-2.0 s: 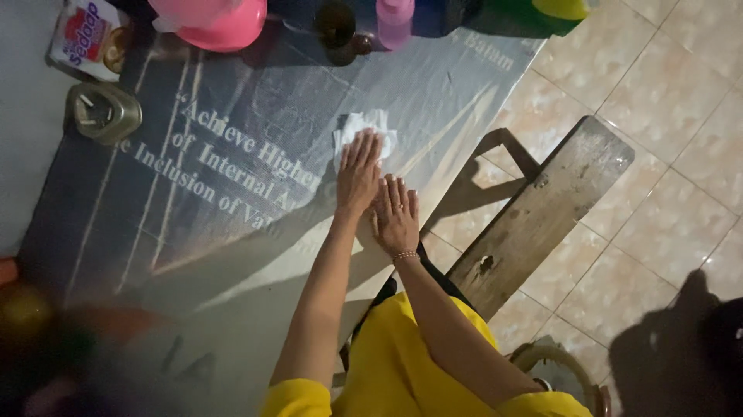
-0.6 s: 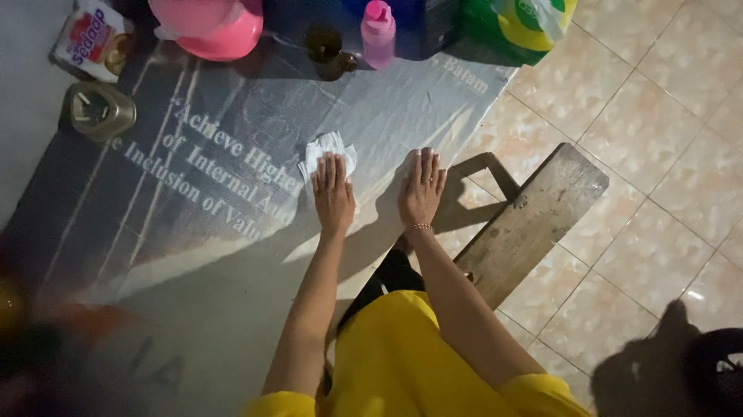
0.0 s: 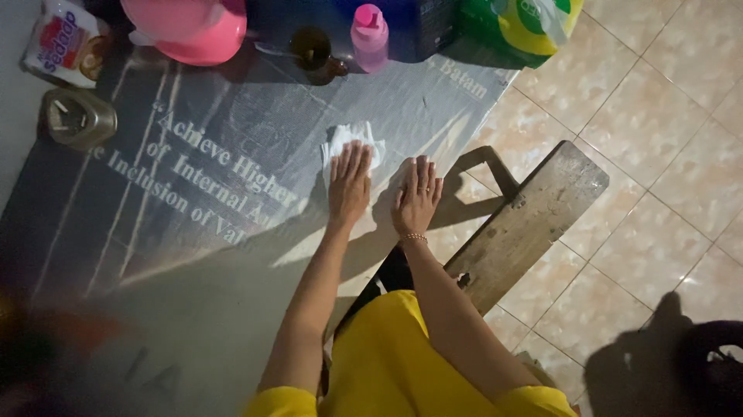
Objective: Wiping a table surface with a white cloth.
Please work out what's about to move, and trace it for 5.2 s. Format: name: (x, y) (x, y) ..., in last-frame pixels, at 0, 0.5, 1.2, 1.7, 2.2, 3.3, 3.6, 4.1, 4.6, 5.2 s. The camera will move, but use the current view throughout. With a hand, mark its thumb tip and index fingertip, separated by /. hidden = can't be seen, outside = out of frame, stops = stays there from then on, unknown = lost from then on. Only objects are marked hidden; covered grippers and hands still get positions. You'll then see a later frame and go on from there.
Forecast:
white cloth: (352, 146) (333, 136) (272, 169) (350, 210) (272, 188) (290, 206) (290, 206) (290, 206) (290, 179) (368, 151)
left hand: (367, 174)/(367, 145) (352, 161)/(344, 134) (296, 191)/(273, 168) (365, 235)/(356, 213) (297, 208)/(278, 189) (411, 277)/(440, 277) (408, 255)/(436, 272) (371, 258)/(372, 258) (318, 199)/(281, 181) (372, 180)/(376, 155)
right hand: (404, 185)/(415, 158) (402, 186)/(415, 159) (401, 186)/(417, 159) (400, 190)/(416, 165) (402, 193)/(418, 165) (408, 188)/(424, 160) (411, 189)/(428, 163) (383, 193)/(401, 169) (378, 203)/(393, 178) (378, 204)/(396, 177)

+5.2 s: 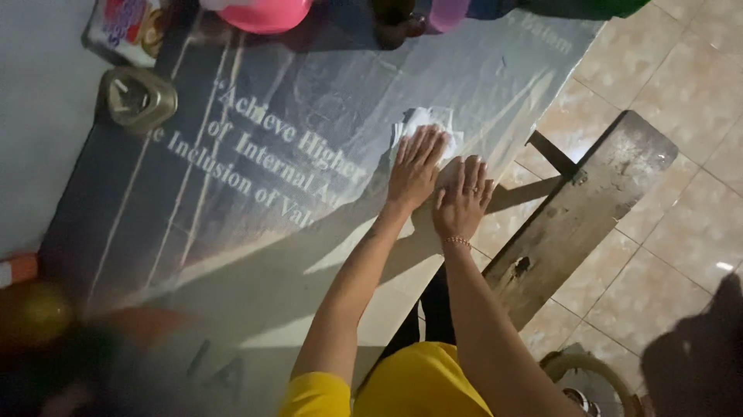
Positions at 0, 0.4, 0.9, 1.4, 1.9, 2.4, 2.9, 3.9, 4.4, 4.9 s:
white cloth: (426, 131) (426, 85) (463, 68) (481, 81) (450, 111) (411, 128) (388, 142) (360, 199) (359, 197) (290, 226)
left hand: (433, 162)/(441, 133) (438, 113)/(436, 76) (474, 99)/(487, 65) (487, 107)/(509, 77) (446, 137)/(460, 109) (420, 158)/(418, 126) (401, 171)/(395, 141) (359, 235)/(350, 211) (297, 290)/(271, 278) (256, 307)/(227, 300)
right hand: (443, 187)/(464, 157) (443, 181)/(465, 151) (444, 184)/(464, 151) (443, 185)/(464, 153) (441, 186)/(460, 155) (441, 187)/(461, 157) (443, 188)/(463, 158) (365, 241)/(365, 212) (348, 240)/(342, 211) (289, 277)/(279, 247)

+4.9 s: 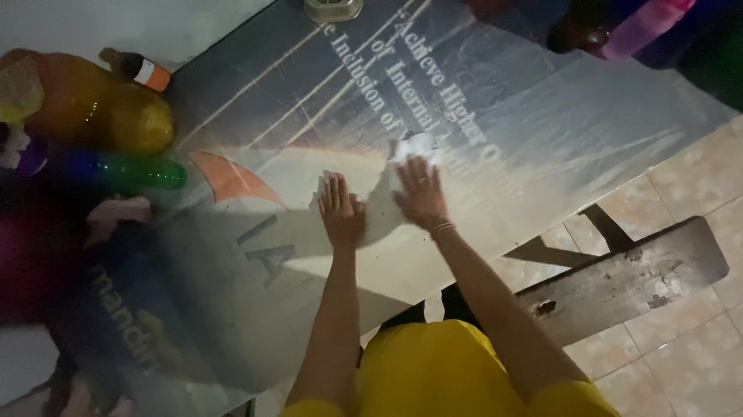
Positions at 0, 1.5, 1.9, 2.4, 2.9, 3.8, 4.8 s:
white cloth: (416, 152) (459, 195) (462, 206) (494, 211) (431, 229) (426, 239) (361, 267)
left hand: (356, 195)/(339, 174) (358, 198)/(343, 178) (404, 224)/(400, 199) (402, 226)/(399, 202) (405, 227)/(401, 203) (400, 230)/(396, 206) (332, 285)/(312, 268)
right hand: (396, 187)/(403, 159) (445, 225)/(445, 199) (453, 238)/(450, 212) (477, 238)/(482, 213) (420, 269)/(417, 239) (418, 274)/(418, 247) (371, 297)/(353, 283)

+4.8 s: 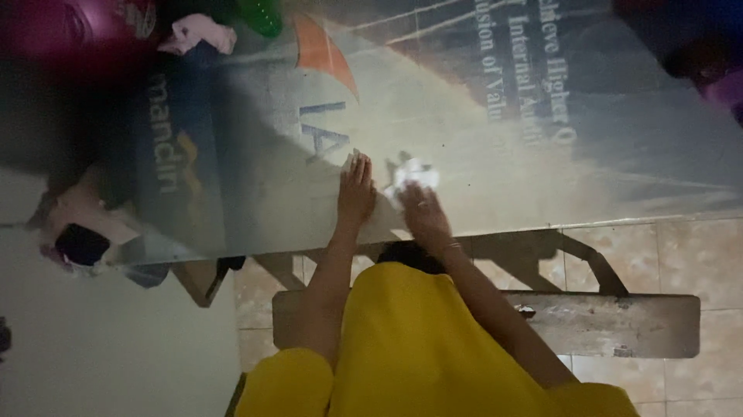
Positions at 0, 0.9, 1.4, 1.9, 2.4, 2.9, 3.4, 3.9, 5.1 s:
white cloth: (413, 177) (388, 153) (392, 140) (319, 150) (397, 154) (296, 123) (322, 86) (323, 64) (380, 169)
left hand: (375, 183)/(367, 157) (318, 173)/(318, 147) (279, 133)/(280, 107) (281, 132)/(280, 105) (284, 137)/(280, 105) (281, 133)/(283, 106) (279, 129)/(282, 105) (281, 131)/(278, 100) (331, 156)/(342, 131)
right hand: (405, 210)/(399, 187) (367, 178)/(377, 154) (369, 159)/(381, 137) (294, 178)/(303, 153) (369, 160)/(393, 147) (285, 159)/(283, 133) (303, 119)/(307, 91) (307, 96)/(307, 69) (349, 182)/(371, 163)

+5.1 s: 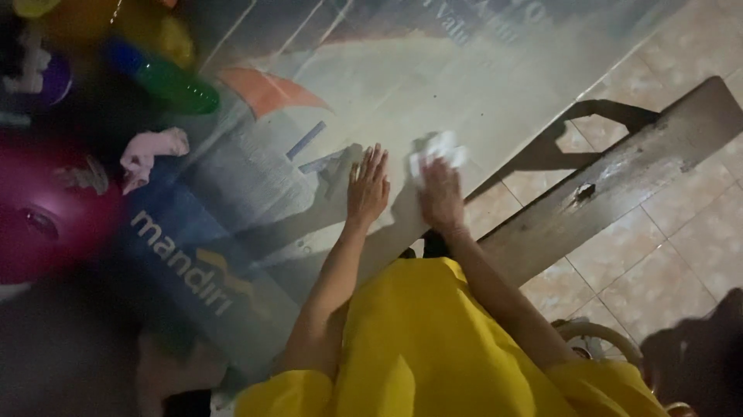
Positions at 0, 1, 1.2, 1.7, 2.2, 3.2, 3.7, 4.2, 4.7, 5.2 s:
white cloth: (438, 158) (423, 164) (459, 162) (453, 148) (454, 147) (498, 131) (444, 136) (476, 130) (441, 160) (471, 126)
left hand: (386, 178)/(382, 150) (404, 168)/(400, 142) (404, 172)/(400, 143) (402, 169)/(400, 141) (402, 167)/(404, 140) (404, 163)/(403, 137) stops
right hand: (419, 187)/(426, 159) (412, 200)/(411, 172) (441, 196)/(443, 169) (427, 176)/(444, 146) (434, 181)/(438, 152) (466, 150)/(483, 123) (421, 166)/(432, 137) (448, 155)/(463, 127) (424, 194)/(431, 164) (443, 152)/(456, 124)

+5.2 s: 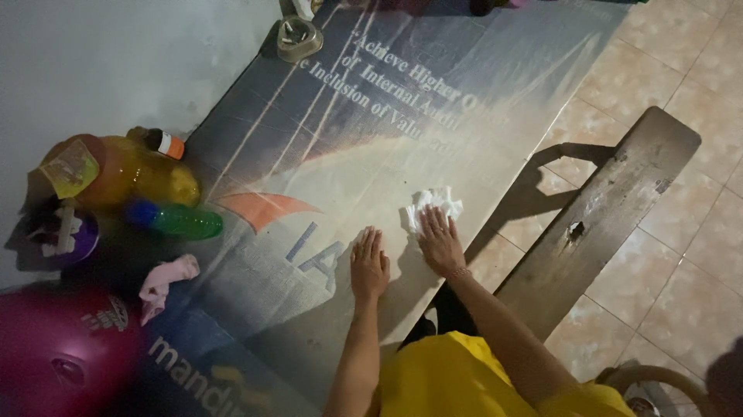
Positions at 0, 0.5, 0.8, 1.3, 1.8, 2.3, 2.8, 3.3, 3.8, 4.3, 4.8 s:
white cloth: (434, 208) (421, 235) (445, 210) (409, 218) (447, 216) (439, 197) (425, 245) (417, 205) (424, 252) (429, 200) (434, 248)
right hand: (417, 235)/(421, 209) (414, 266)/(411, 240) (433, 242)/(432, 215) (399, 247)/(403, 218) (433, 246)/(434, 218) (423, 221)/(429, 196) (416, 278)/(417, 248) (403, 234)/(405, 207) (416, 286)/(414, 257) (416, 225)/(421, 199) (427, 278)/(425, 251)

